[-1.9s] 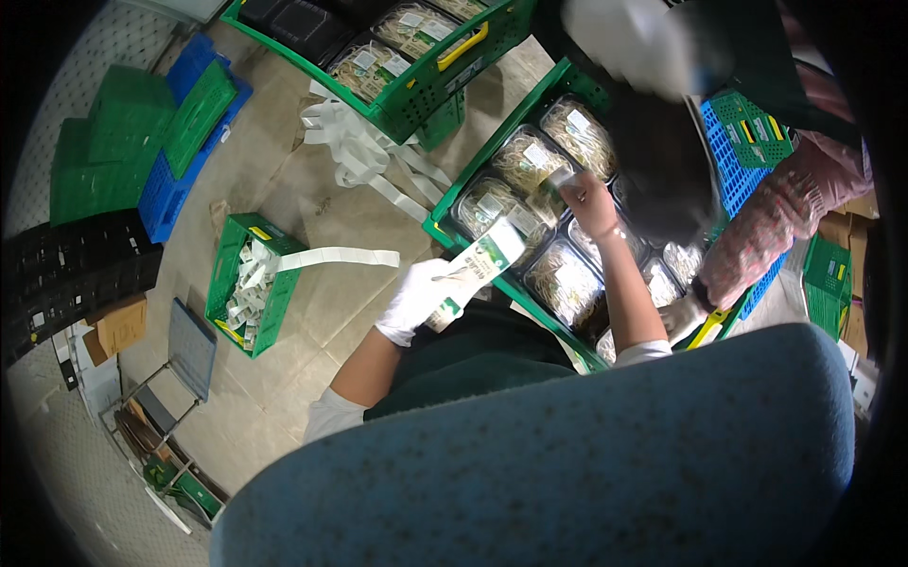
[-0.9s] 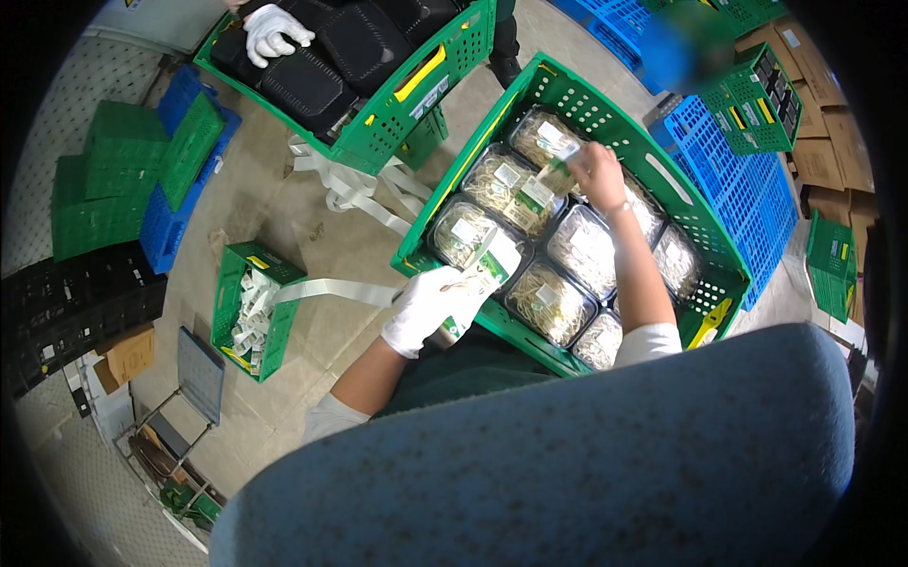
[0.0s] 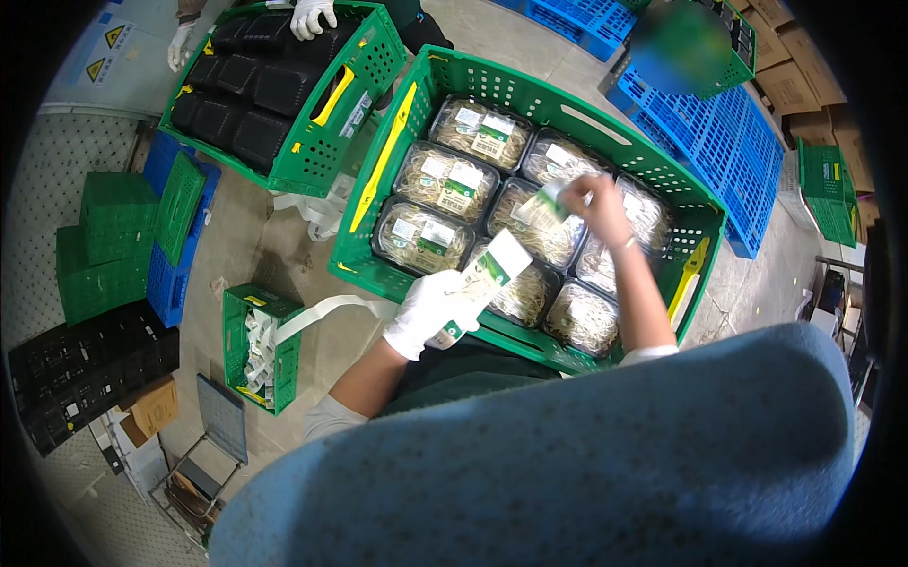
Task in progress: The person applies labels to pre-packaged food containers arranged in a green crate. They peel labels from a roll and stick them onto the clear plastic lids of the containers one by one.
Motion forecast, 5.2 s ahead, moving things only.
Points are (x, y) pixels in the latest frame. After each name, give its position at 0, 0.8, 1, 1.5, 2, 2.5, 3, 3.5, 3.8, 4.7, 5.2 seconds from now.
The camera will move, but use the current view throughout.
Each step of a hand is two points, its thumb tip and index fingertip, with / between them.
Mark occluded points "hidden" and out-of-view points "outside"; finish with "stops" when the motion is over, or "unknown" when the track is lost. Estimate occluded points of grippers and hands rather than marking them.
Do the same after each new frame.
strip of green-and-white labels: (481, 283) (411, 292) (408, 293) (475, 302) (473, 323) (473, 324) (462, 330) (511, 342) (488, 322) (517, 335) (528, 327)
green-and-white product label: (542, 207) (583, 178) stops
green-and-white product label: hidden hidden hidden (510, 263) (553, 225) stops
green-and-white product label: hidden hidden hidden hidden hidden (510, 276) (525, 286) stops
green-and-white product label: hidden hidden hidden hidden hidden hidden hidden (600, 304) (592, 312) (597, 330) (597, 330)
green-and-white product label: hidden hidden hidden hidden hidden hidden hidden hidden hidden (530, 330) (628, 277)
left hand: (468, 297)/(469, 292) (406, 299)/(416, 276) (400, 296)/(408, 274) (462, 311)/(458, 309) (461, 329)/(465, 314) (461, 330)/(459, 326) (452, 338)/(462, 314) (491, 344)/(490, 339) (474, 330)/(479, 327) (513, 329)/(522, 302) (521, 328)/(526, 316)
right hand: (568, 196)/(572, 191) (504, 146)/(517, 123) (502, 158)/(515, 127) (536, 255)/(539, 248) (548, 243)/(551, 228) (535, 270)/(542, 265) (536, 273)/(547, 266) (612, 294)/(615, 289) (603, 310)/(607, 304) (538, 338)/(540, 320) (646, 268)/(651, 256)

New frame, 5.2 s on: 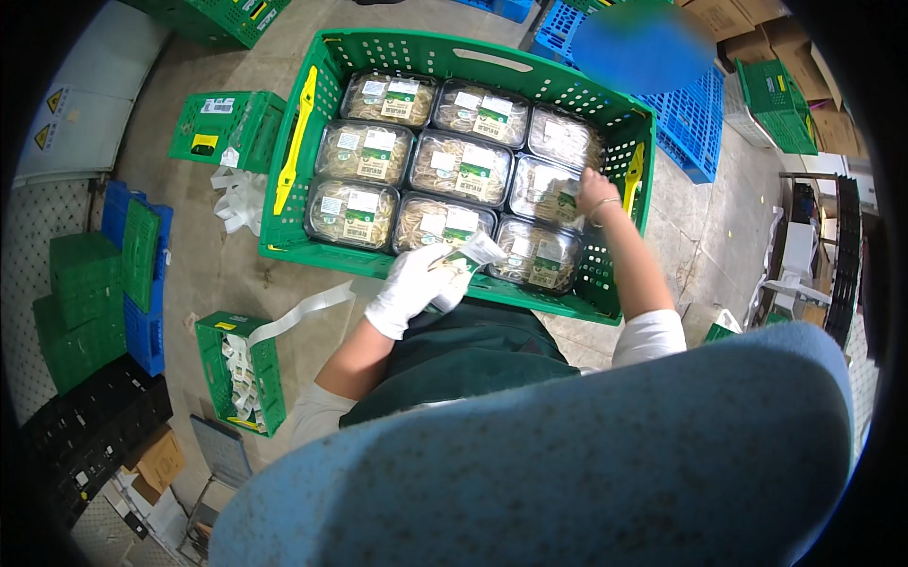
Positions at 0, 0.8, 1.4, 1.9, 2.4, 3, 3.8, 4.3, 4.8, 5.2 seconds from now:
strip of green-and-white labels: (461, 265) (444, 261) (370, 251) (407, 215) (281, 333) (192, 331) (115, 234) (118, 196) (100, 170) (103, 186)
black sprout tray with clear lid: hidden hidden hidden hidden hidden hidden (104, 112) (104, 112) (119, 157) (129, 169)
black sprout tray with clear lid: hidden hidden hidden hidden hidden hidden (114, 116) (114, 116) (142, 160) (160, 170)
black sprout tray with clear lid: hidden hidden hidden hidden hidden hidden (177, 171) (177, 171) (177, 171) (198, 172)
left hand: (453, 267)/(457, 254) (438, 269)/(443, 265) (363, 267)/(373, 261) (406, 226)/(413, 223) (272, 334)/(274, 332) (193, 349)/(193, 346) (96, 224)/(97, 212) (130, 188)/(131, 140) (115, 148)/(127, 144) (115, 141)/(118, 146)
right hand: (582, 188)/(584, 175) (585, 141)/(586, 134) (553, 159)/(570, 133) (539, 204)/(556, 183) (279, 326)/(281, 314) (163, 358)/(163, 348) (123, 207)/(126, 197) (180, 194)/(178, 148) (162, 146)/(181, 140) (231, 197)/(235, 143)

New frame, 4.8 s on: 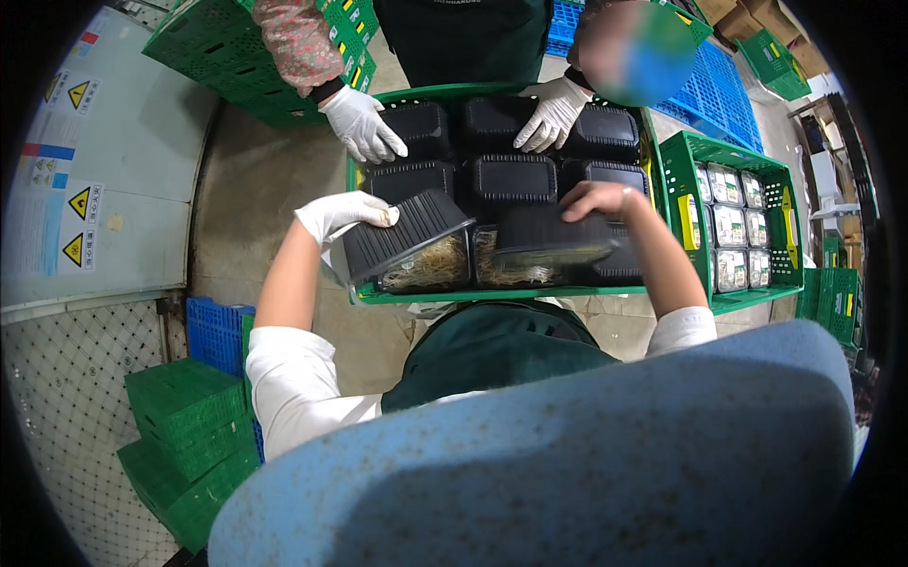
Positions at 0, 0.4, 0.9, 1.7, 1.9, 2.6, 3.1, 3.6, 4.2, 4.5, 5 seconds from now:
strip of green-and-white labels: (338, 264) (355, 290) (381, 307) (447, 324) (447, 321) (445, 332) (458, 326) (434, 331) (388, 336) (422, 317) (384, 312)
black sprout tray with clear lid: (406, 238) (407, 260) stops
black sprout tray with clear lid: (550, 240) (516, 254) stops
green-and-white product label: hidden hidden hidden hidden hidden hidden hidden (427, 325) (416, 257) stops
green-and-white product label: hidden hidden hidden hidden hidden hidden hidden hidden hidden (399, 308) (413, 194)
left hand: (394, 222)/(399, 219) (366, 214)/(365, 224) (449, 257)/(436, 239) (442, 274)/(439, 266) (443, 275)/(442, 271) (440, 278)/(443, 287) (438, 277)/(433, 261) (426, 319)/(427, 318) (385, 338)/(388, 318) (413, 305)/(415, 304) (384, 334)/(386, 322)
right hand: (569, 222)/(557, 216) (631, 276)/(624, 222) (644, 238)/(633, 206) (629, 208)/(621, 182) (628, 205)/(613, 156) (646, 137)/(651, 135) (570, 222)/(571, 191) (441, 312)/(445, 303) (435, 216)/(438, 202) (419, 301)/(420, 285) (428, 186)/(418, 155)

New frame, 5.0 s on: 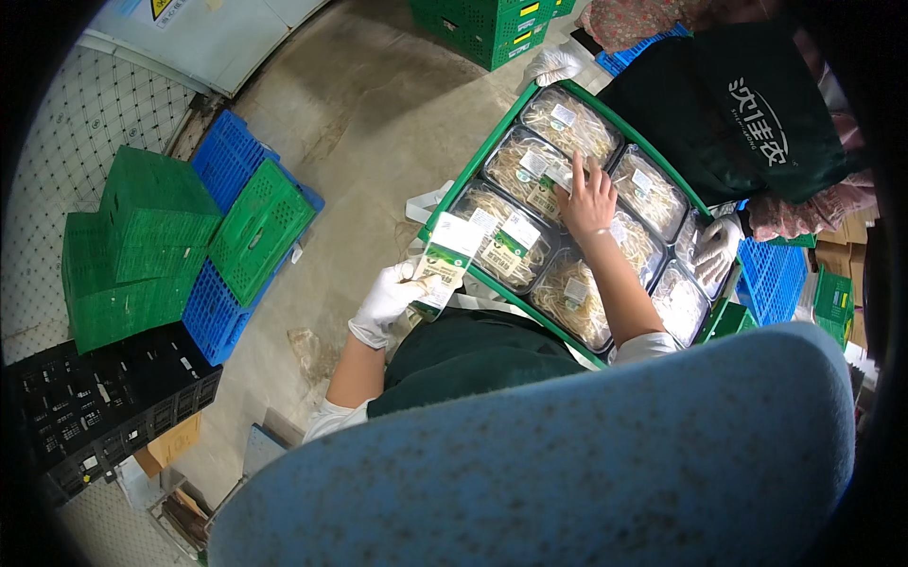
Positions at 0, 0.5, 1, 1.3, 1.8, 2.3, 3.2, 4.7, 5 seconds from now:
strip of green-and-white labels: (444, 262) (477, 277) (486, 251) (493, 254) (566, 283) (569, 296) (555, 320) (580, 336) (559, 311)
green-and-white product label: hidden (495, 256) (592, 137) (586, 136) (586, 136) (586, 136) hidden hidden hidden
green-and-white product label: hidden hidden hidden hidden (627, 222) (654, 200) stops
green-and-white product label: hidden hidden hidden hidden hidden hidden (580, 305) (623, 329) (623, 329)
left hand: (430, 283)/(438, 273) (469, 274)/(472, 262) (478, 256)/(482, 247) (482, 259)/(487, 250) (565, 287)/(558, 281) (561, 304)/(563, 294) (539, 327)/(538, 316) (582, 333)/(571, 325) (551, 317)/(559, 307)
right hand: (557, 187)/(573, 158) (510, 263)/(514, 242) (599, 135)/(607, 126) (569, 174)/(583, 155) (652, 220)/(655, 214) (609, 275)/(612, 257) (591, 311)/(596, 289) (661, 360)/(670, 351) (635, 371)/(663, 342)

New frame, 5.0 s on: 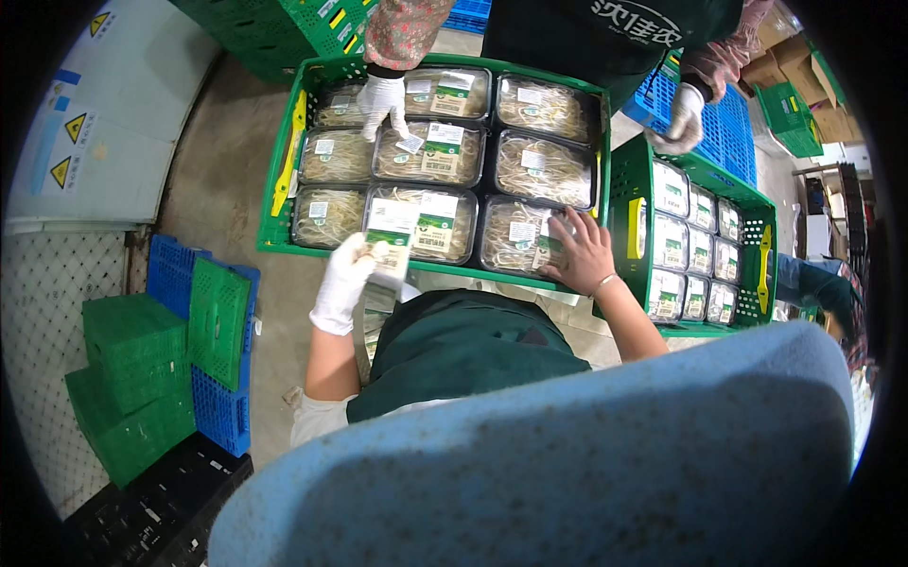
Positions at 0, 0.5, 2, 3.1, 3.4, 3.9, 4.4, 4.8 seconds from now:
strip of green-and-white labels: (387, 244) (463, 262) (409, 239) (302, 283) (306, 266) (294, 275) (309, 243) (299, 254)
green-and-white product label: hidden (473, 253) (567, 178) hidden hidden hidden hidden hidden
green-and-white product label: hidden hidden hidden hidden (300, 257) (359, 158) (346, 154) (346, 154)
green-and-white product label: hidden hidden hidden hidden hidden hidden (299, 222) (375, 105)
left hand: (380, 253)/(387, 241) (467, 259)/(463, 258) (406, 240)/(405, 244) (297, 302)/(299, 288) (304, 259)/(306, 256) (287, 277)/(291, 270) (304, 232)/(303, 237) (296, 252)/(300, 248)
right hand: (547, 266)/(556, 217) (484, 264)/(486, 251) (558, 108)/(570, 81) (330, 226)/(330, 206) (315, 258)/(314, 247) (361, 157)/(365, 128) (309, 219)/(313, 211) (381, 99)/(386, 81)

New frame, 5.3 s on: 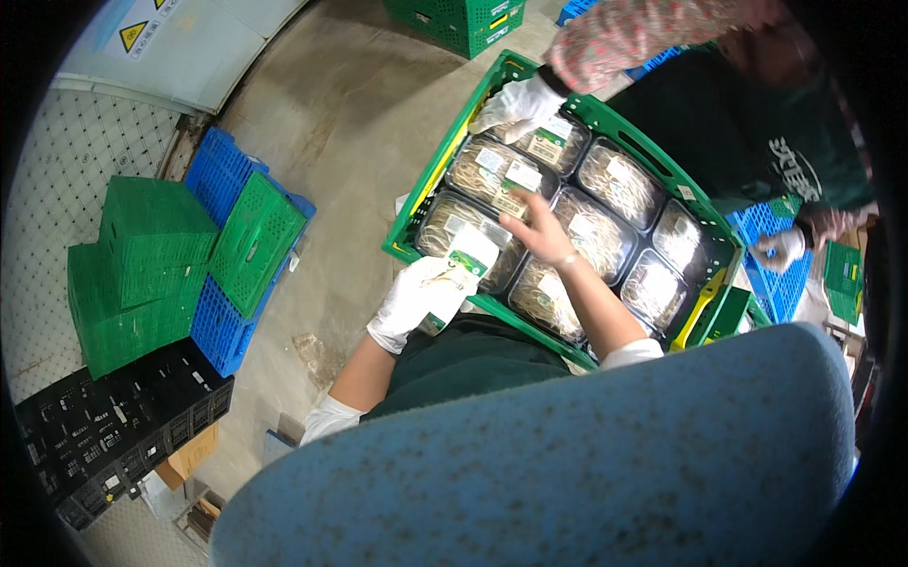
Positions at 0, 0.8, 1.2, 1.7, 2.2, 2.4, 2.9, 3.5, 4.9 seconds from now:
strip of green-and-white labels: (458, 276) (481, 322) (518, 350) (512, 331) (540, 321) (543, 317) (537, 314) (580, 330) (575, 352)
green-and-white product label: hidden (572, 311) (594, 325) (594, 325) (594, 325) (594, 325) (594, 325) hidden hidden
green-and-white product label: hidden hidden (555, 355) (604, 256) (614, 266) (614, 266) (614, 266) hidden hidden
green-and-white product label: hidden hidden hidden hidden (549, 310) (589, 261) (637, 203) hidden hidden
left hand: (453, 278)/(457, 269) (465, 327)/(469, 325) (514, 338)/(518, 325) (509, 327)/(508, 325) (539, 315)/(537, 308) (541, 315)/(535, 320) (531, 316)/(533, 306) (579, 336)/(572, 335) (563, 347)/(569, 343)
right hand: (505, 227)/(513, 201) (568, 297)/(577, 283) (558, 345)/(562, 333) (607, 243)/(615, 231) (560, 325)/(563, 314) (613, 244)/(619, 238) (604, 246)/(609, 230) (706, 258)/(711, 251) (653, 308)/(675, 283)

